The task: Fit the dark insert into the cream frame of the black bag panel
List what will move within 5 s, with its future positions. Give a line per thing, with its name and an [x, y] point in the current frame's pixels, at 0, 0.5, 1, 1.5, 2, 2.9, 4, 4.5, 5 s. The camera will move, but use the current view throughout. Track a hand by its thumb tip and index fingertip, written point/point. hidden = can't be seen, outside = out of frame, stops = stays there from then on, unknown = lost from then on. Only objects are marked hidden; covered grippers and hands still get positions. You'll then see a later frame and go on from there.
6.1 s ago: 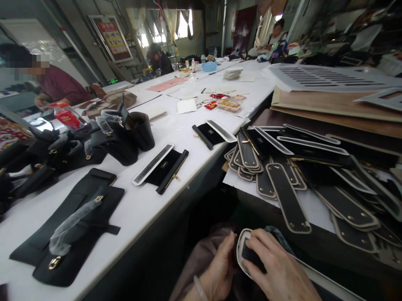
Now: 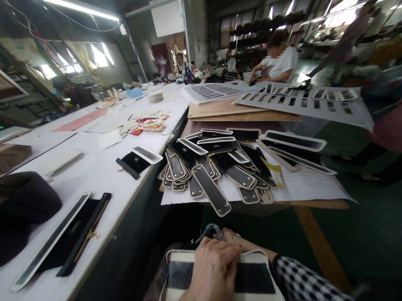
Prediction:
black bag with cream-framed dark insert panel: [219, 274] [220, 277] [219, 279] [220, 278] [221, 279] [209, 275] [213, 262] [207, 261] [193, 275]
left hand: [235, 258]/[247, 260] [233, 259]/[242, 260] [237, 275]/[244, 268] [245, 291]/[243, 265] [240, 297]/[238, 280] unknown

